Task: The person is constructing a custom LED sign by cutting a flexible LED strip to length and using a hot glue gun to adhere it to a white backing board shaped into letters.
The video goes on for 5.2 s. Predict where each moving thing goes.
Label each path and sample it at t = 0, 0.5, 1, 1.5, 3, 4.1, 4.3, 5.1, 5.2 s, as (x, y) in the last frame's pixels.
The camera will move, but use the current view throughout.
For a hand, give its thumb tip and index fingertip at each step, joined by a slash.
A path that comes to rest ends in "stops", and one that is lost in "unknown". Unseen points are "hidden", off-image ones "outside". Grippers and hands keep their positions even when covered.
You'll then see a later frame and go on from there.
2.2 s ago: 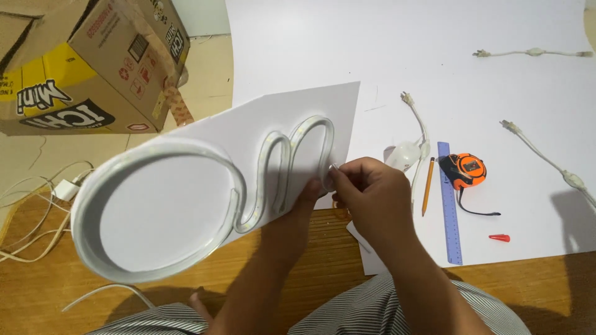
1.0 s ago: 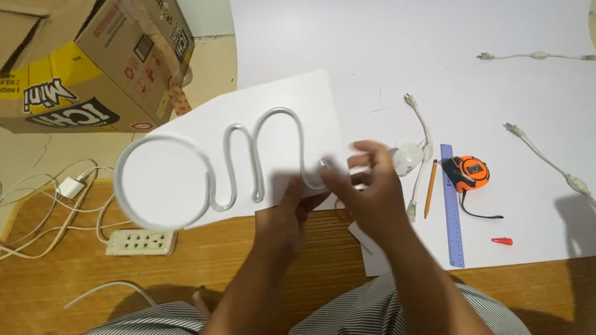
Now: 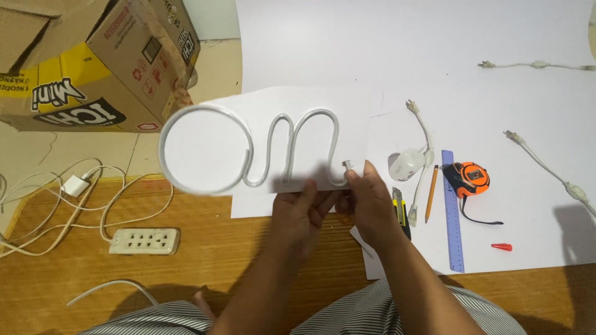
white board with LED strip letters: (270, 144) (297, 140) (310, 144) (325, 145) (340, 171) (348, 157) (349, 155) (323, 130) (310, 133)
left hand: (310, 178)/(321, 168) (300, 179)/(311, 169) (307, 180)/(313, 173) (303, 176)/(316, 169) (318, 192)/(321, 200) (320, 191)/(332, 178) (315, 191)/(327, 182) (324, 176)/(298, 171) (338, 196)/(324, 171)
right hand: (355, 174)/(342, 171) (381, 160)/(362, 141) (331, 192)/(325, 176) (349, 185)/(345, 175) (335, 197)/(336, 194) (354, 178)/(356, 194) (344, 183)/(352, 196) (377, 158)/(368, 167) (373, 159)/(364, 167)

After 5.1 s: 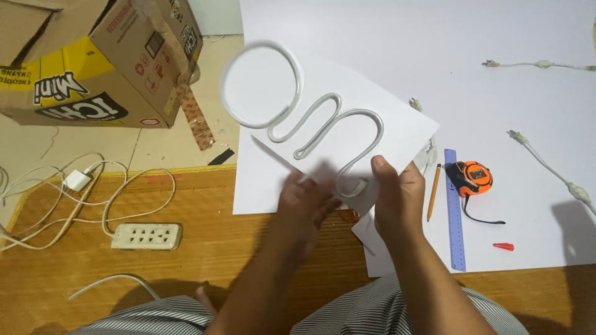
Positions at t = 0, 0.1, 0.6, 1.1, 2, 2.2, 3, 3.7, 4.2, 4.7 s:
white board with LED strip letters: (326, 126) (313, 128) (280, 120) (325, 136) (280, 128) (269, 124) (286, 141) (272, 158) (286, 158) (284, 154)
left hand: (327, 172)/(300, 167) (340, 192)/(327, 166) (326, 184)/(313, 162) (330, 184)/(333, 164) (311, 175)/(296, 156) (313, 175)/(290, 151) (310, 179)/(308, 168) (304, 180)/(303, 173) (314, 185)/(312, 178) (313, 181)/(313, 175)
right hand: (381, 153)/(371, 162) (377, 155)/(367, 163) (389, 162)/(363, 131) (369, 175)/(350, 163) (368, 166)/(351, 165) (354, 173)/(341, 184) (357, 169)/(353, 167) (341, 185)/(338, 183) (351, 178)/(346, 177) (354, 172)/(349, 191)

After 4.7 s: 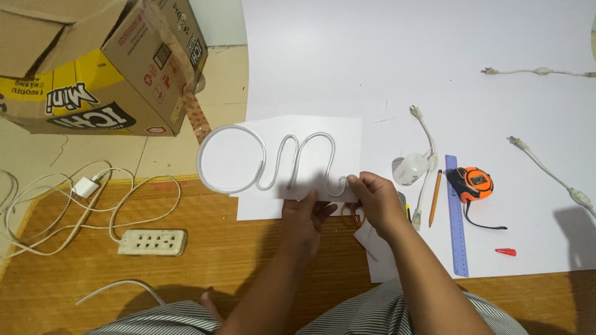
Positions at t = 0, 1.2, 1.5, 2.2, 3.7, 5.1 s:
white board with LED strip letters: (284, 159) (301, 159) (280, 165) (304, 176) (329, 158) (329, 158)
short white power cord: (433, 162) (433, 162) (433, 162) (433, 162) (429, 155) (231, 165)
left hand: (313, 186)/(313, 180) (298, 186)/(298, 178) (285, 192)/(285, 182) (279, 192)/(285, 188) (303, 213)/(304, 206) (284, 184)/(286, 181)
right hand: (353, 176)/(348, 195) (367, 180)/(356, 190) (344, 192)/(335, 201) (355, 187)/(354, 206) (414, 208)/(428, 214) (339, 225)/(342, 226)

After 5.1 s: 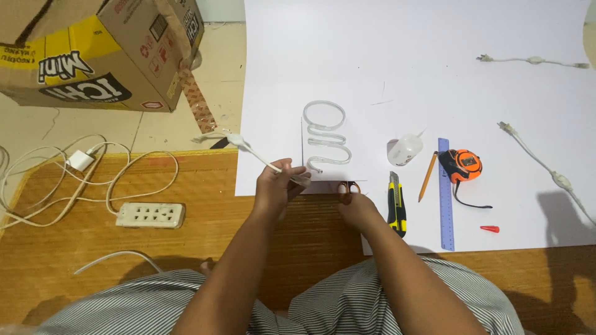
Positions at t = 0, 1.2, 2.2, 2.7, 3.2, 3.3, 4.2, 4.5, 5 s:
white board with LED strip letters: (331, 141) (356, 128) (359, 129) (358, 128) (356, 128) (355, 128) (354, 127) (356, 126) (327, 141)
short white power cord: (237, 141) (257, 175) (261, 197) (263, 199) (263, 201) (263, 202) (269, 207) (270, 206) (281, 215)
left hand: (287, 163)/(288, 161) (311, 166)/(304, 168) (316, 171)/(309, 179) (321, 172)/(312, 180) (323, 173)/(312, 182) (323, 173)/(312, 182) (327, 182)/(317, 191) (324, 179)/(315, 187) (284, 136)/(305, 159)
right hand: (339, 207)/(342, 209) (353, 154)/(349, 155) (358, 152)/(351, 151) (354, 157)/(348, 157) (356, 153)/(353, 169) (354, 155)/(352, 172) (353, 157)/(354, 172) (348, 157)/(353, 173) (315, 165)/(318, 165)

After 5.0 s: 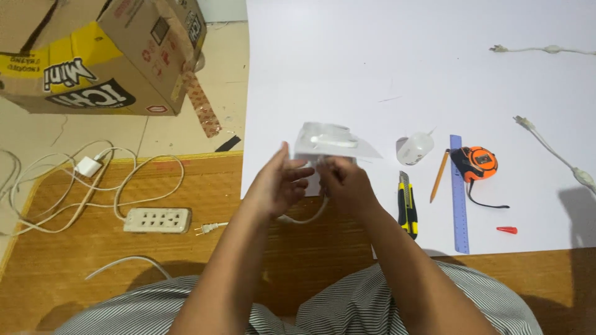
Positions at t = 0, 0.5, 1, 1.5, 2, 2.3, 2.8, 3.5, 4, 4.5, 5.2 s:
white board with LED strip letters: (329, 142) (317, 146) (315, 146) (315, 152) (323, 145) (308, 136) (314, 133) (314, 134) (317, 138) stops
short white power cord: (282, 218) (280, 219) (289, 227) (295, 225) (275, 224) (281, 234) (289, 226) (322, 240) (323, 237) stops
left hand: (285, 139)/(307, 161) (292, 149)/(294, 161) (292, 161)/(293, 169) (295, 180)/(293, 176) (313, 160)/(307, 167) (280, 158)/(288, 163) (279, 152)/(287, 157) (302, 154)/(294, 150) (308, 159)/(298, 152) (311, 163)/(305, 154) (306, 166)/(305, 162)
right hand: (317, 167)/(320, 167) (321, 186)/(323, 169) (331, 173)/(327, 177) (377, 143)/(332, 157) (333, 168)/(332, 176) (325, 191)/(334, 166) (320, 162)/(315, 165) (324, 169)/(325, 179) (323, 173)/(327, 178) (324, 179)/(323, 174) (324, 183)/(321, 177)

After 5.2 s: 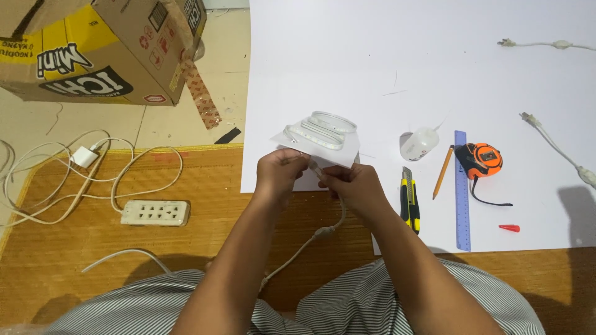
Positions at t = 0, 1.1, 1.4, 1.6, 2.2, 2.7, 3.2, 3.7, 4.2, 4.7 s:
white board with LED strip letters: (319, 138) (317, 139) (318, 142) (317, 142) (318, 145) (320, 140) (376, 117) (350, 122) (344, 125) (381, 123)
short white power cord: (323, 232) (326, 234) (328, 235) (327, 235) (327, 234) (327, 235) (323, 221) (316, 221) (316, 200) (280, 195)
left hand: (306, 162)/(305, 158) (302, 166)/(302, 164) (308, 168)/(309, 168) (312, 167)/(313, 168) (299, 169)/(297, 167) (311, 171)/(309, 173) (316, 239)/(314, 223) (313, 227)/(309, 222) (305, 220)/(307, 200) (301, 200)/(308, 195)
right hand: (324, 180)/(322, 174) (320, 178)/(317, 186) (320, 179)/(322, 184) (321, 177)/(322, 185) (318, 181)/(319, 189) (328, 178)/(328, 183) (361, 171)/(349, 167) (376, 153)/(376, 174) (355, 178)/(355, 164) (323, 203)/(318, 196)

